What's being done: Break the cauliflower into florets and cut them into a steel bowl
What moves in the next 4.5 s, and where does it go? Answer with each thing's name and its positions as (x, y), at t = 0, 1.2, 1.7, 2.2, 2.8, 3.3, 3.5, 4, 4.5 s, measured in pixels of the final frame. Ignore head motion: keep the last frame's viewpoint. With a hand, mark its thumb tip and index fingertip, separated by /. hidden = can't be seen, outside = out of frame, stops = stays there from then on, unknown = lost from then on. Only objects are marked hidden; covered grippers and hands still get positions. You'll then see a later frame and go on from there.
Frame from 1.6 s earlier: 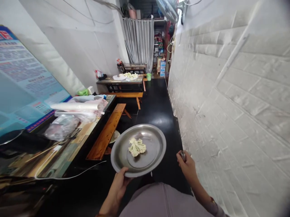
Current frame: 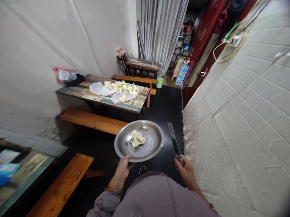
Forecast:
steel bowl: (139, 140) hidden (134, 96) hidden hidden hidden hidden hidden (137, 94)
steel cleaver: (174, 140) (144, 81) (150, 75) (166, 62) (164, 57) (164, 59) (165, 57) (162, 53) (166, 52)
large cauliflower piece: (137, 139) hidden (133, 98) hidden hidden hidden hidden hidden (134, 94)
right hand: (176, 158)/(176, 157) (150, 84)/(149, 85) (157, 77)/(155, 78) (171, 65)/(169, 64) (170, 60)/(169, 61) (169, 60)/(168, 61) (167, 57)/(167, 58) (165, 53)/(165, 55) (169, 52)/(169, 54)

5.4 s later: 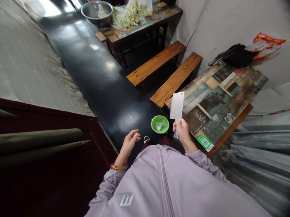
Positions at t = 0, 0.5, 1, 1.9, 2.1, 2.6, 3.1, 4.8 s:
steel cleaver: (177, 109) (158, 95) (120, 79) (86, 51) (77, 41) (65, 28) (58, 25) outside
left hand: (139, 133)/(139, 131) (136, 117)/(136, 118) (89, 98)/(95, 101) (57, 60)/(66, 68) (53, 45)/(62, 54) (31, 25)/(43, 35) (23, 26)/(36, 37) unknown
right hand: (175, 119)/(176, 123) (159, 103)/(161, 108) (119, 85)/(124, 90) (86, 55)/(91, 59) (78, 46)/(82, 50) (62, 30)/(67, 37) (56, 28)/(61, 34) outside

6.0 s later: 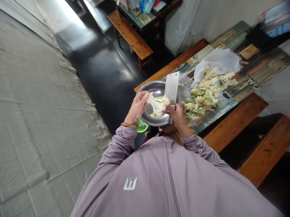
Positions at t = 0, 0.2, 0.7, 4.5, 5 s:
steel cleaver: (171, 92) (170, 94) (176, 95) (166, 101) (170, 102)
left hand: (150, 94)/(148, 93) (152, 99)/(150, 98) (159, 109)/(155, 99) (151, 99)/(148, 98) (158, 116)/(156, 102)
right hand: (168, 105)/(168, 105) (165, 107)/(166, 105) (167, 110)/(167, 110) (168, 116)/(168, 112) (171, 117)/(171, 113)

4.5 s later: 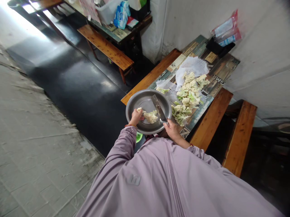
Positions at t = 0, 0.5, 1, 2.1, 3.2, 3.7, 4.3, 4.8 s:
steel cleaver: (159, 109) (163, 109) (163, 109) (154, 114) (163, 110) (168, 110) (163, 111) (156, 115)
large cauliflower piece: (151, 116) (153, 116) (150, 115) (144, 111) (147, 104) stops
small cauliflower floret: hidden hidden hidden hidden (159, 117) (162, 116) (150, 120) (145, 117)
left hand: (144, 109)/(141, 109) (153, 124)/(149, 111) (146, 110)/(144, 108) (149, 111)/(144, 109) (145, 108)/(139, 105) (164, 121)/(163, 116) (151, 117)/(149, 116) (145, 114)/(145, 115)
right hand: (164, 123)/(163, 119) (167, 123)/(166, 119) (167, 123)/(166, 120) (162, 126)/(160, 124) (167, 123)/(167, 123) (170, 124)/(170, 124) (167, 125)/(167, 125) (163, 127)/(161, 124)

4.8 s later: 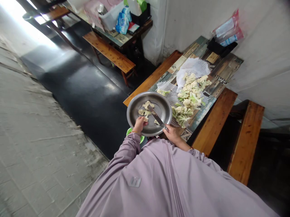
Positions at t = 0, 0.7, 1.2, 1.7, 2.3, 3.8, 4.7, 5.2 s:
steel cleaver: (156, 117) (149, 117) (157, 116) (177, 118) (176, 117) (167, 117) (157, 114) (148, 122)
small cauliflower floret: (141, 112) (141, 112) (141, 112) (141, 112) (141, 112) (141, 112) (148, 115) (150, 121)
small cauliflower floret: (146, 119) (139, 119) (141, 119) (148, 120) hidden (147, 123) hidden hidden
left hand: (146, 116)/(145, 117) (139, 119)/(140, 119) (141, 120)/(142, 117) (151, 122)/(151, 118) (161, 116)/(160, 114) (131, 128)/(128, 126) (148, 115)/(148, 115) (154, 122)/(152, 123)
right hand: (163, 129)/(162, 126) (158, 132)/(156, 125) (164, 130)/(163, 127) (180, 131)/(179, 131) (181, 131)/(179, 131) (172, 131)/(172, 132) (165, 127)/(164, 121) (164, 130)/(160, 125)

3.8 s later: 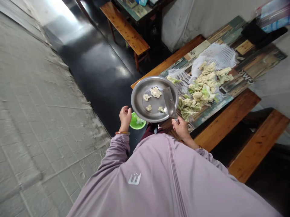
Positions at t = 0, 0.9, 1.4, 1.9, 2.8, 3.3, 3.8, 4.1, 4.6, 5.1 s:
steel cleaver: (170, 104) (161, 98) (148, 105) (159, 109) (169, 99) (163, 100) (160, 102) (157, 102) (156, 101) (153, 101)
small cauliflower floret: (146, 97) (151, 99) (152, 105) (153, 112) (156, 104) (154, 104) (152, 105) (153, 105) (155, 106) (152, 104)
left hand: (132, 109)/(129, 107) (151, 97)/(151, 98) (155, 106)/(153, 107) (159, 108)/(155, 111) (158, 107)/(157, 98) (157, 106)/(155, 97) (155, 106)/(155, 98) (156, 106)/(155, 100) (158, 107)/(158, 105) (158, 107)/(153, 107)
right hand: (172, 120)/(172, 120) (165, 113)/(166, 108) (163, 116)/(161, 110) (173, 120)/(170, 117) (176, 122)/(174, 124) (172, 122)/(169, 119) (169, 121)/(166, 119) (168, 120)/(165, 119) (166, 118)/(164, 115) (162, 117)/(160, 114)

